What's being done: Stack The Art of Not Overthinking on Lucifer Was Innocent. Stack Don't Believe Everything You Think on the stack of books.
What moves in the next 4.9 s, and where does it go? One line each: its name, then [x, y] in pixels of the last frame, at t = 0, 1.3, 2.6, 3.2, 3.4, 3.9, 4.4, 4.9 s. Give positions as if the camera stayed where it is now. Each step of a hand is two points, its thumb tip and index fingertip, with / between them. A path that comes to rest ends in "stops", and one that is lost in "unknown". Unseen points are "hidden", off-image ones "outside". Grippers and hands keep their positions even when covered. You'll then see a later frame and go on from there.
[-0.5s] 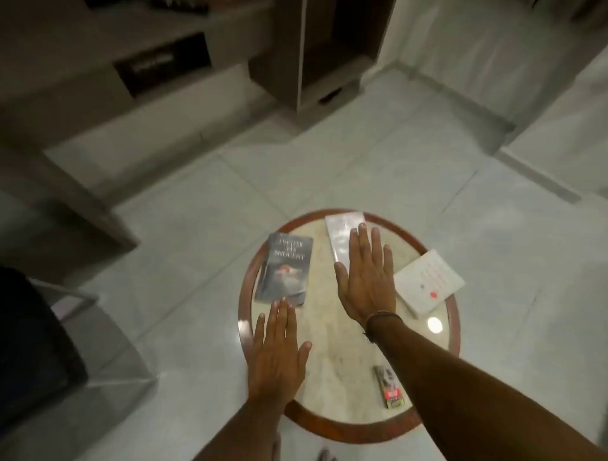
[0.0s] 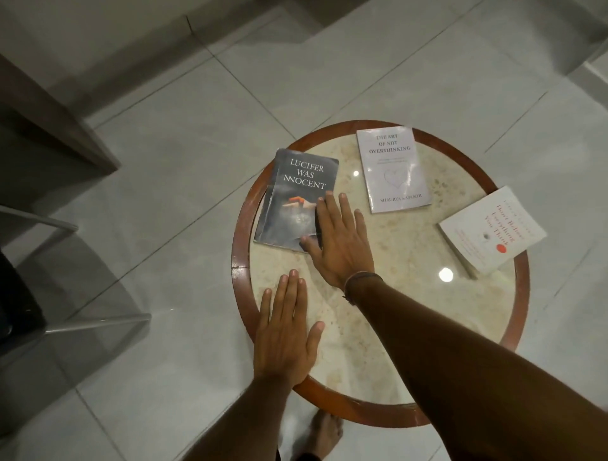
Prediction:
lavender book, The Art of Not Overthinking: [393, 169] [394, 169] [303, 200] [301, 202] [301, 202] [301, 202] hidden hidden
white book, Don't Believe Everything You Think: [492, 231] [492, 231] [492, 231] [499, 225] [497, 228] [444, 196] [302, 193] [298, 198]
left hand: [325, 318]/[302, 283] [321, 317]/[302, 281] [320, 320]/[302, 284] [313, 322]/[297, 281] [316, 321]/[300, 281] [316, 319]/[298, 281] stops
right hand: [305, 236]/[323, 202] [389, 180]/[407, 179] [336, 201]/[356, 205] [490, 257]/[502, 242] [483, 260]/[479, 244] [451, 209]/[450, 202] [315, 204]/[316, 198] [310, 213]/[335, 205]

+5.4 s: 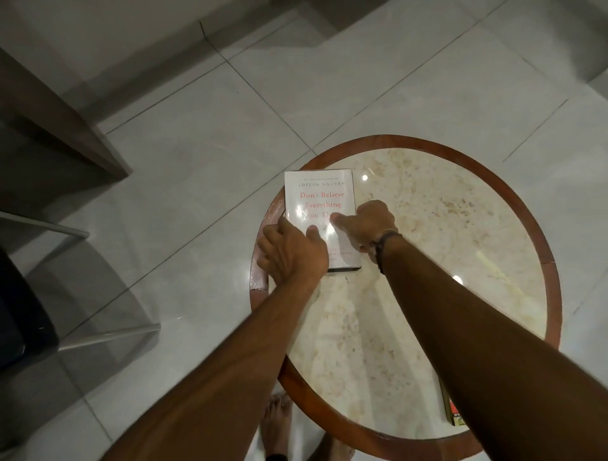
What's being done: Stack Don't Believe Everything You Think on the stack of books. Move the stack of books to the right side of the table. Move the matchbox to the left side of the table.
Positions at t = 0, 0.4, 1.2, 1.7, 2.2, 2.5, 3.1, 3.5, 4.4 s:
dark gray book, Lucifer Was Innocent: hidden hidden [350, 163] [452, 166] hidden hidden hidden hidden hidden
white book, Don't Believe Everything You Think: [321, 219] [326, 219] [345, 205] [435, 232] [519, 285] stops
small matchbox with red label: [452, 406] [452, 406] [452, 406] [452, 406] [452, 406] [452, 406] [454, 395] [405, 314] [347, 185]
left hand: [312, 227]/[286, 222] [311, 221]/[302, 209] [312, 223]/[295, 188] [398, 247]/[390, 217] [497, 295]/[481, 272] [502, 291]/[479, 260] [335, 333]/[321, 294] [334, 331]/[325, 291] [337, 332]/[327, 295]
right hand: [331, 214]/[346, 217] [334, 219]/[358, 205] [351, 221]/[364, 194] [446, 249]/[459, 237] [527, 297]/[528, 294] [527, 290]/[540, 305] [445, 410]/[460, 387] [396, 334]/[408, 315] [343, 190]/[367, 168]

